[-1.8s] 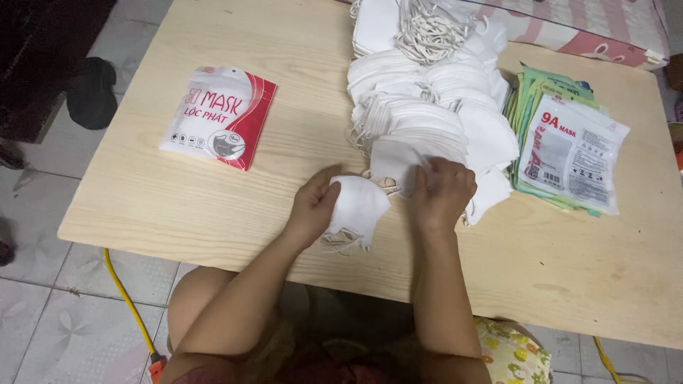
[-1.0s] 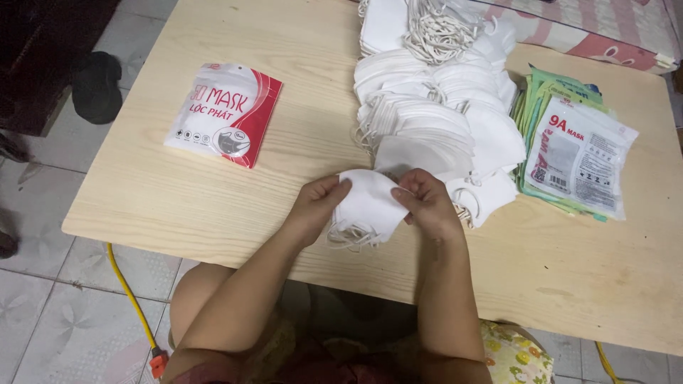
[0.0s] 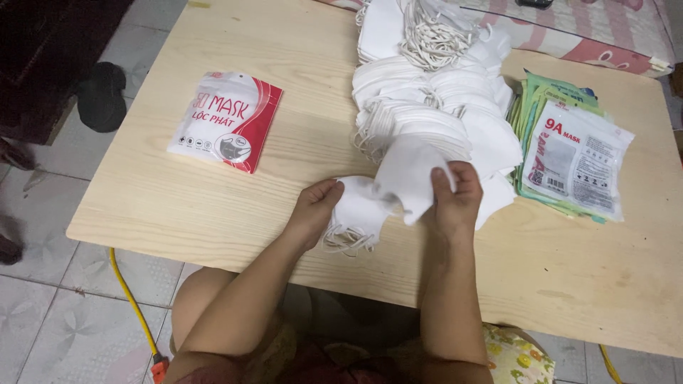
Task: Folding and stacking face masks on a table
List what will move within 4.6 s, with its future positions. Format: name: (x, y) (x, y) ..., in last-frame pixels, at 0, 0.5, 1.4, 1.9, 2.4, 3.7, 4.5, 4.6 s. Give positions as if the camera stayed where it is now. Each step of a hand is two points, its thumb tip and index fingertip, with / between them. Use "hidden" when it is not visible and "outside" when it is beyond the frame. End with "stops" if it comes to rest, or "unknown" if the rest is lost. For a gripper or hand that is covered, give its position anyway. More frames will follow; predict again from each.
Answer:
left hand: (343, 184)/(351, 186) (339, 178)/(354, 182) (348, 187)/(355, 188) (341, 181)/(351, 185) (348, 187)/(354, 189) (351, 187)/(357, 185) stops
right hand: (439, 170)/(449, 170) (389, 189)/(394, 185) (436, 167)/(441, 169) (401, 191)/(406, 189) (399, 177)/(406, 176) (392, 189)/(397, 183) (430, 173)/(436, 173) (427, 173)/(437, 170)

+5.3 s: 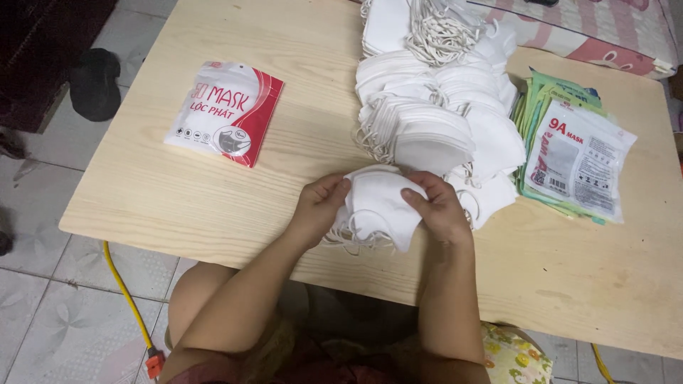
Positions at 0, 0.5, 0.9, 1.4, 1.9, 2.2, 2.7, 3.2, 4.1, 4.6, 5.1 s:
left hand: (347, 180)/(356, 180) (351, 182)/(362, 181) (350, 180)/(363, 184) (355, 181)/(365, 189) (349, 181)/(361, 189) (361, 192)/(370, 193) (352, 184)/(361, 179) (349, 185)/(359, 177) (342, 183)/(350, 173) (346, 186)/(352, 168) (353, 169)/(362, 176)
right hand: (404, 189)/(404, 177) (395, 194)/(395, 181) (392, 193)/(393, 176) (374, 205)/(380, 184) (395, 204)/(405, 186) (381, 203)/(391, 182) (437, 161)/(443, 156) (455, 157)/(465, 161) (397, 173)/(407, 173) (436, 159)/(465, 144) (416, 173)/(419, 166)

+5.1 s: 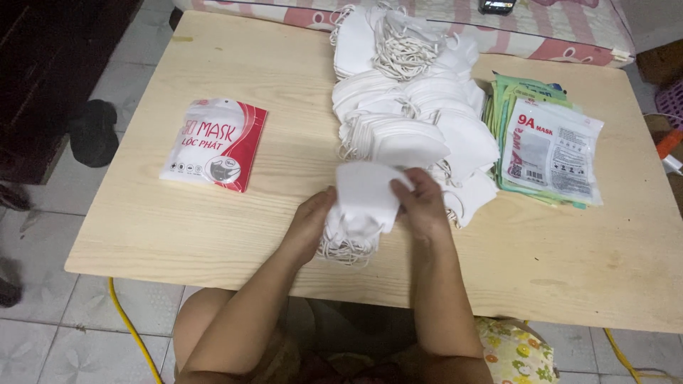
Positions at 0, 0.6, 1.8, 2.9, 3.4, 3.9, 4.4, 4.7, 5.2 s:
small stack of white face masks: (352, 226) (361, 219) (358, 211) (357, 213) (351, 223) (343, 228) (343, 228) (343, 228) (340, 215)
thick bundle of white face masks: (397, 142) (397, 142) (397, 142) (397, 142) (373, 162) (391, 158) (366, 156) (376, 137) (416, 183)
left hand: (333, 184)/(344, 189) (335, 199)/(338, 198) (323, 189)/(341, 192) (328, 190)/(334, 185) (323, 187)/(334, 183) (312, 183)/(317, 179) (262, 168)/(267, 162) (255, 167)/(261, 161) (313, 188)/(322, 183)
right hand: (394, 181)/(396, 175) (419, 160)/(446, 134) (382, 185)/(386, 182) (461, 158)/(467, 159) (392, 174)/(398, 171) (374, 215)/(390, 160) (380, 172)/(383, 113) (404, 150)/(422, 117) (438, 189)/(471, 144)

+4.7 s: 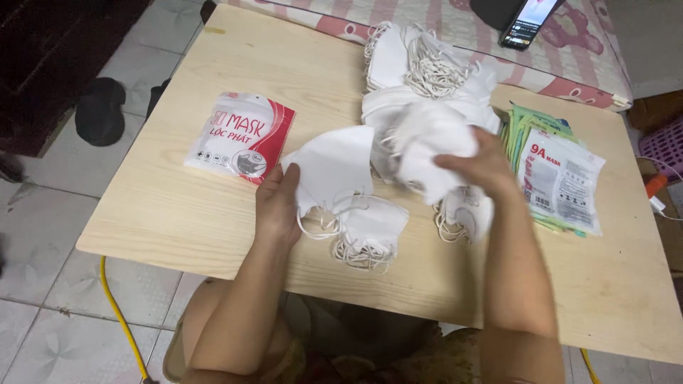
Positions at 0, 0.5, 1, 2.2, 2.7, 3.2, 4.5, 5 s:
small stack of white face masks: (371, 227) (372, 219) (381, 225) (391, 233) stops
thick bundle of white face masks: (429, 149) (460, 197) (492, 189) stops
left hand: (296, 163)/(301, 158) (346, 190)/(352, 187) (355, 207)/(361, 201) (370, 207)/(382, 204) (377, 210)/(389, 205) (375, 210)/(391, 217) (387, 218)/(394, 210) (373, 213)/(377, 211)
right hand: (434, 164)/(453, 136) (458, 205)/(494, 166) (459, 210)/(476, 194) (419, 221)/(426, 216) (406, 229)/(417, 223) (402, 227)/(411, 221) (389, 237)/(395, 225) (468, 215)/(487, 201)

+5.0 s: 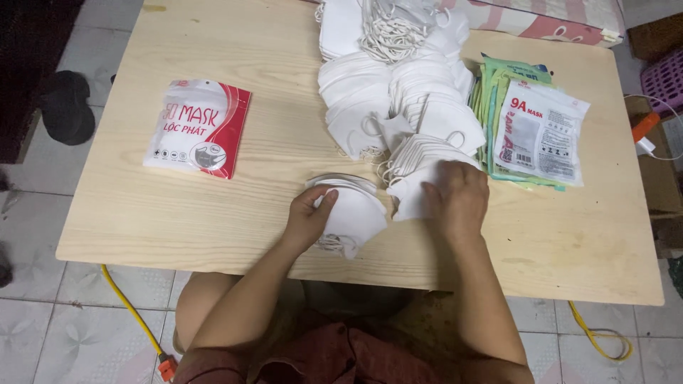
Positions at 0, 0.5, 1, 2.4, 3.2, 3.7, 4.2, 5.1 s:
small stack of white face masks: (350, 212) (355, 209) (366, 189) (358, 173) stops
thin stack of white face masks: hidden hidden (430, 185) (368, 233) (360, 222) (375, 237) (375, 235) (359, 226)
left hand: (333, 193)/(338, 190) (337, 191)/(342, 188) (356, 169)/(361, 167) (350, 213)/(363, 206) (341, 202)/(351, 200) (352, 212)/(365, 208) (355, 215)/(364, 211) (348, 207)/(358, 205)
right hand: (430, 184)/(447, 168) (425, 185)/(430, 177) (453, 175)/(457, 172) (373, 211)/(374, 203) (432, 201)/(442, 190) (374, 223)/(378, 216) (434, 181)/(453, 162) (396, 233)/(393, 220)

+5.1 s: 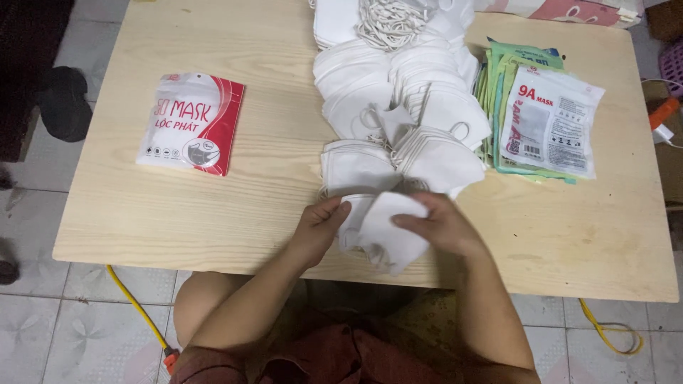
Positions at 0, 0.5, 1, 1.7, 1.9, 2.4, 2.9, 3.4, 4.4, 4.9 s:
thin stack of white face masks: (359, 222) (371, 233) (372, 224) (358, 222) (373, 227) (370, 224) (367, 222) (369, 226) (368, 224) (355, 225)
right hand: (397, 229)/(394, 216) (362, 226)/(370, 222) (445, 173)/(467, 153) (409, 209)/(411, 203) (385, 210)/(387, 207) (428, 168)/(438, 160) (459, 167)/(473, 168) (388, 208)/(394, 202) (451, 162)/(467, 155) (411, 200)/(417, 192)

